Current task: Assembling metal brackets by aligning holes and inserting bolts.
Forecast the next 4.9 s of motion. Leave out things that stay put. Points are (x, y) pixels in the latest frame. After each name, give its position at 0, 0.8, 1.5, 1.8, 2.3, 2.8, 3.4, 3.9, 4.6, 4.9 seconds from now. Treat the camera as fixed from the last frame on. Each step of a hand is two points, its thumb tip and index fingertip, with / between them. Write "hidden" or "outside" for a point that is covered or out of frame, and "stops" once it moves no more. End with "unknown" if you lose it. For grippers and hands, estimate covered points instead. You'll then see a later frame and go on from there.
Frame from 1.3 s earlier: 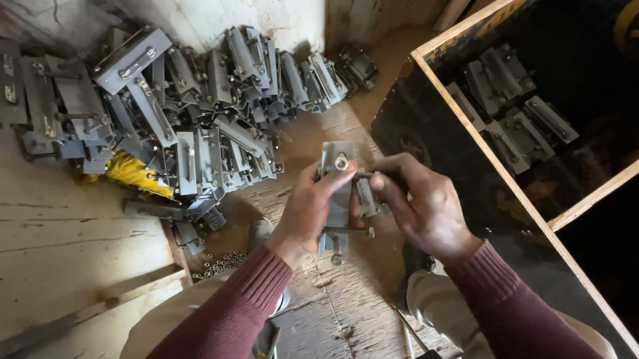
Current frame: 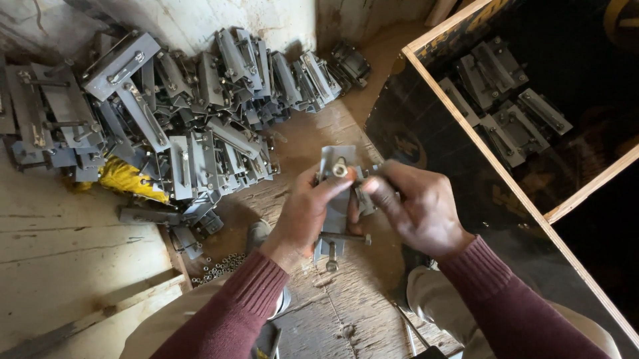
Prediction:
grey metal angle bracket with bolts: (335, 201) (314, 190) (313, 191) (315, 192) (319, 187) (334, 176) (331, 174) (331, 174) (334, 175) (309, 168)
left hand: (356, 170)/(366, 186) (313, 146)/(330, 159) (313, 144)/(333, 160) (314, 147)/(331, 163) (330, 163)/(331, 168) (347, 185)/(329, 164) (344, 180)/(320, 165) (336, 183)/(320, 166) (354, 177)/(325, 166) (320, 161)/(310, 159)
right hand: (365, 185)/(373, 193) (349, 220)/(355, 206) (350, 217)/(360, 213) (348, 219)/(354, 208) (349, 195)/(366, 196) (372, 160)/(367, 198) (348, 179)/(365, 165) (365, 156)/(356, 198) (352, 174)/(358, 173) (376, 158)/(350, 190)

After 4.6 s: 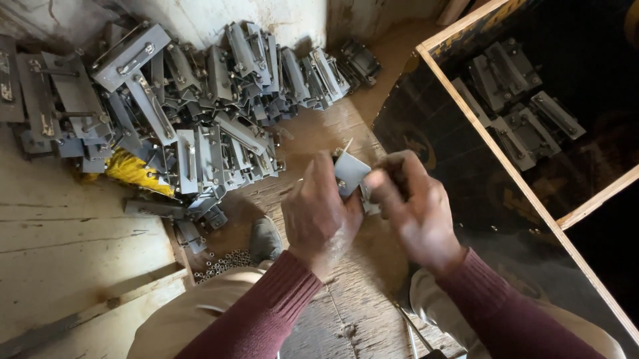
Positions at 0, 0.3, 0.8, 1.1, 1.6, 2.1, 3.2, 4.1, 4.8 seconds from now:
grey metal angle bracket with bolts: (347, 177) (322, 168) (299, 176) (308, 191) (316, 195) (317, 195) (321, 197) (320, 198) (347, 184)
left hand: (367, 179)/(338, 167) (334, 162)/(324, 159) (304, 148)/(305, 156) (303, 150)/(302, 161) (316, 156)/(317, 164) (317, 158)/(319, 166) (323, 162)/(320, 170) (319, 160)/(322, 170) (344, 168)/(337, 170)
right hand: (366, 176)/(371, 175) (391, 160)/(363, 191) (344, 218)/(359, 216) (338, 217)/(333, 201) (333, 226)/(328, 205) (337, 223)/(335, 209) (337, 224)/(342, 213) (337, 234)/(354, 219) (334, 218)/(357, 177)

